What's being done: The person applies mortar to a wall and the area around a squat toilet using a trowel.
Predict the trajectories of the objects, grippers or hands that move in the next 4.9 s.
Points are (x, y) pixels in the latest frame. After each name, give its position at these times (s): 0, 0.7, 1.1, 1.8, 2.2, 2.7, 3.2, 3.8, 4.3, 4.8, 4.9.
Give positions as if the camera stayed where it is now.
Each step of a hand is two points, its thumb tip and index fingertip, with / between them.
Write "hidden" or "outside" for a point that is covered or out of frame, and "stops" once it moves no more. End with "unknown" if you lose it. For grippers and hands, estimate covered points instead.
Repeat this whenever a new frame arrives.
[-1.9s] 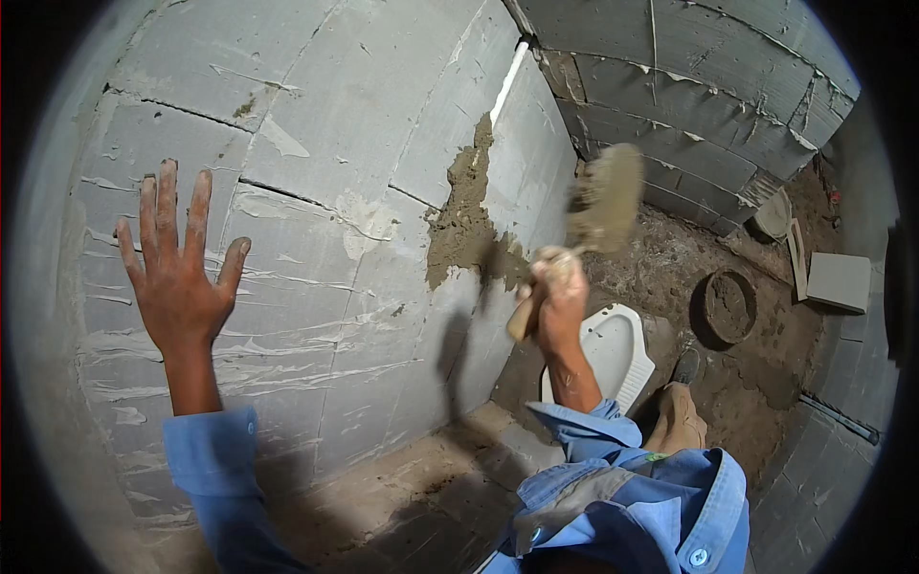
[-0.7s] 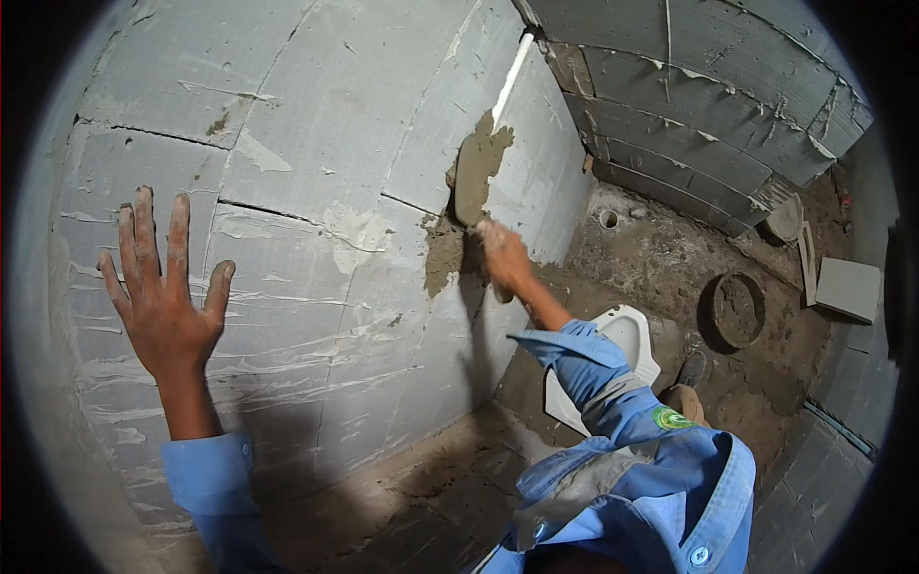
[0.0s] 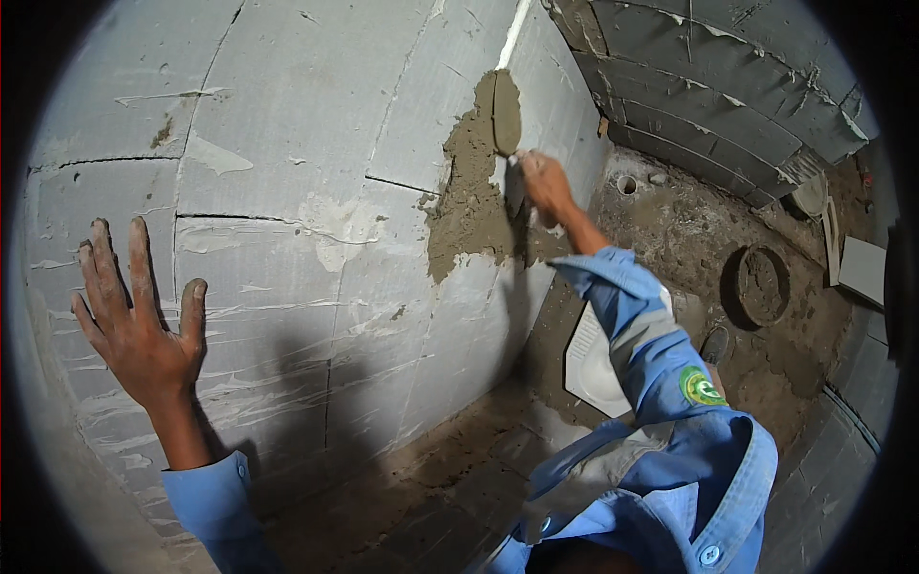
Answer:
steel trowel with wooden handle: (508, 135) (499, 232) (429, 321) (423, 318) (509, 179) (453, 279) (537, 171) (498, 198) (558, 239) (504, 128) (514, 164)
right hand: (522, 156)/(526, 171) (508, 253)/(504, 273) (446, 342)/(447, 355) (429, 346)/(433, 359) (524, 199)/(514, 216) (455, 305)/(453, 325) (535, 209)/(548, 210) (476, 256)/(497, 237) (564, 273)/(547, 261) (492, 193)/(511, 181) (464, 231)/(486, 210)

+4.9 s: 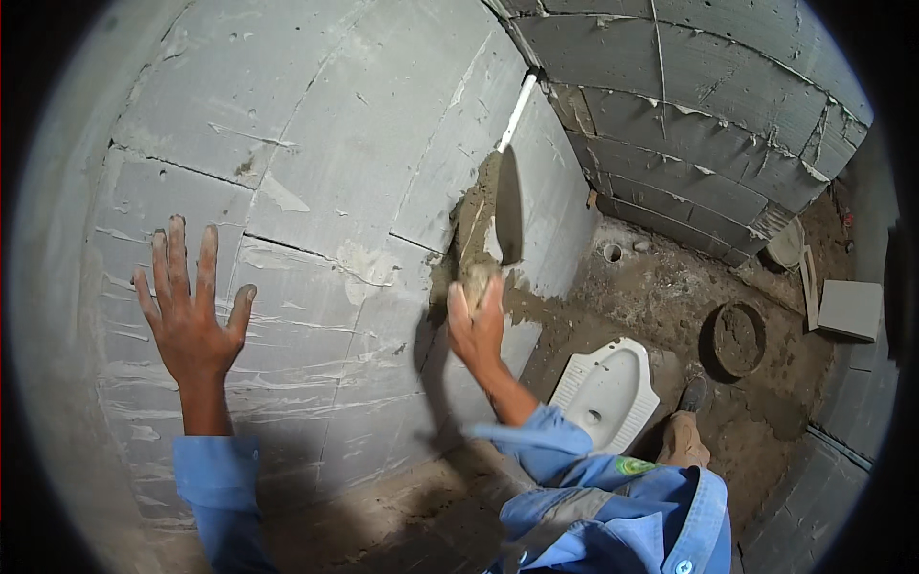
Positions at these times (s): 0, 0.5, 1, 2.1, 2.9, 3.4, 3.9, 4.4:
steel trowel with wooden handle: (504, 232) (528, 181) (480, 263) (501, 199) (527, 199) (499, 280) (694, 222) (545, 257)
right hand: (461, 284)/(480, 269) (515, 227)/(526, 224) (459, 311)/(473, 307) (494, 249)/(513, 236) (511, 238)/(520, 238) (491, 322)/(493, 319) (614, 235)/(627, 230) (518, 304)/(522, 298)

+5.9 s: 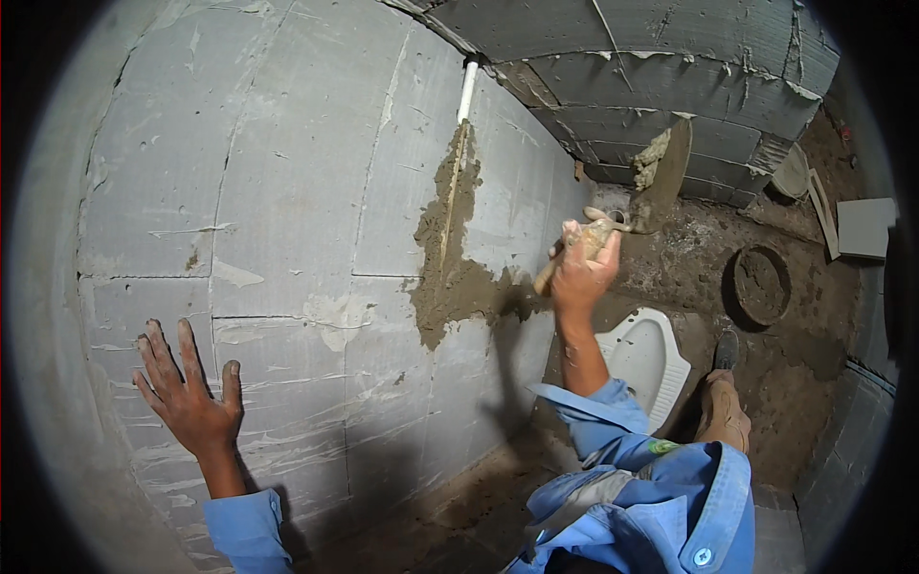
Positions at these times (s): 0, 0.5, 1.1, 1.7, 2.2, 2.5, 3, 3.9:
steel trowel with wooden handle: (649, 195) (522, 235) (462, 263) (556, 256) (470, 223) (522, 204) (481, 251) (462, 305)
right hand: (566, 226)/(576, 218) (496, 279)/(501, 279) (453, 308)/(467, 308) (533, 314)/(526, 312) (449, 266)/(464, 255) (506, 248)/(512, 251) (474, 292)/(483, 299) (482, 326)/(478, 338)

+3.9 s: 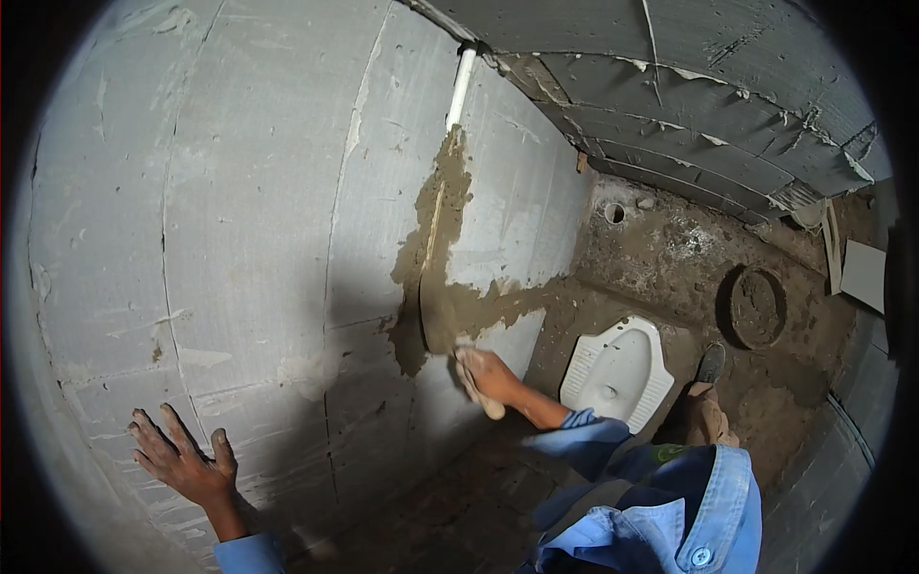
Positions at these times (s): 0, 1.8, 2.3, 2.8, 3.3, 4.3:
steel trowel with wooden handle: (445, 330) (756, 318) (755, 332) (755, 315) (742, 242) (501, 143)
right hand: (464, 354)/(460, 365) (750, 331)/(753, 337) (747, 344)/(746, 347) (748, 344)/(741, 340) (678, 278)/(693, 249) (483, 200)/(494, 190)

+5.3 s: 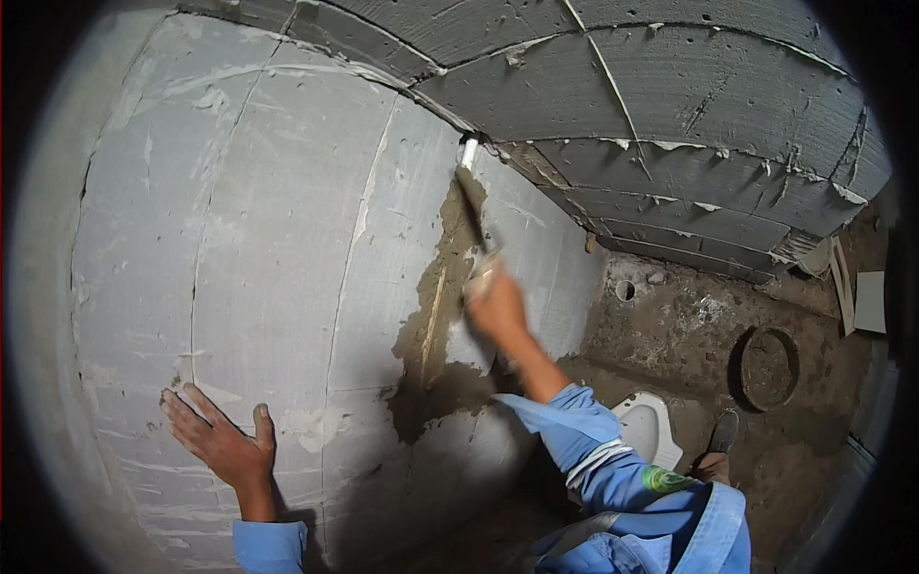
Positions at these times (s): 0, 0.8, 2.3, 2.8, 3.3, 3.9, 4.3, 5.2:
steel trowel with wooden handle: (478, 230) (468, 267) (736, 390) (756, 385) (764, 376) (590, 204) (501, 277) (485, 268)
right hand: (477, 290)/(494, 271) (460, 319)/(472, 316) (734, 419)/(742, 416) (752, 396)/(753, 397) (751, 403)/(752, 405) (528, 242)/(540, 236) (484, 324)/(490, 316) (473, 312)/(472, 317)

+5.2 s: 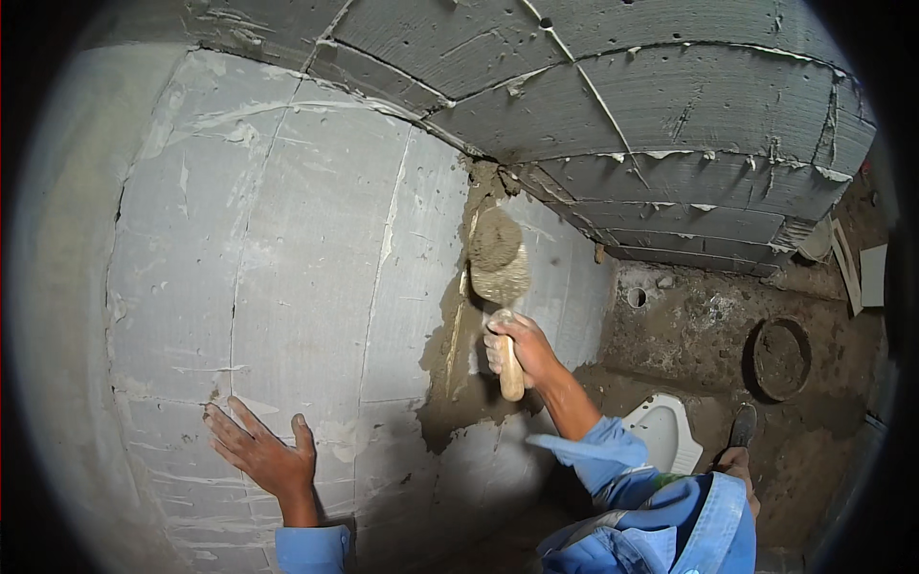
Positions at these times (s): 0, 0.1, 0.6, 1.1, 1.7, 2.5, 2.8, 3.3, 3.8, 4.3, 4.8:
steel trowel with wooden handle: (501, 281) (538, 276) (460, 256) (533, 210) (488, 327) (499, 296) (540, 225) (510, 261) (664, 314) (521, 262) (523, 203)
right hand: (493, 323)/(492, 327) (513, 329)/(512, 329) (460, 307)/(476, 309) (524, 251)/(537, 254) (487, 363)/(488, 370) (480, 331)/(488, 326) (534, 256)/(546, 262) (508, 296)/(511, 306) (589, 341)/(595, 340) (504, 300)/(506, 297) (518, 239)/(528, 248)

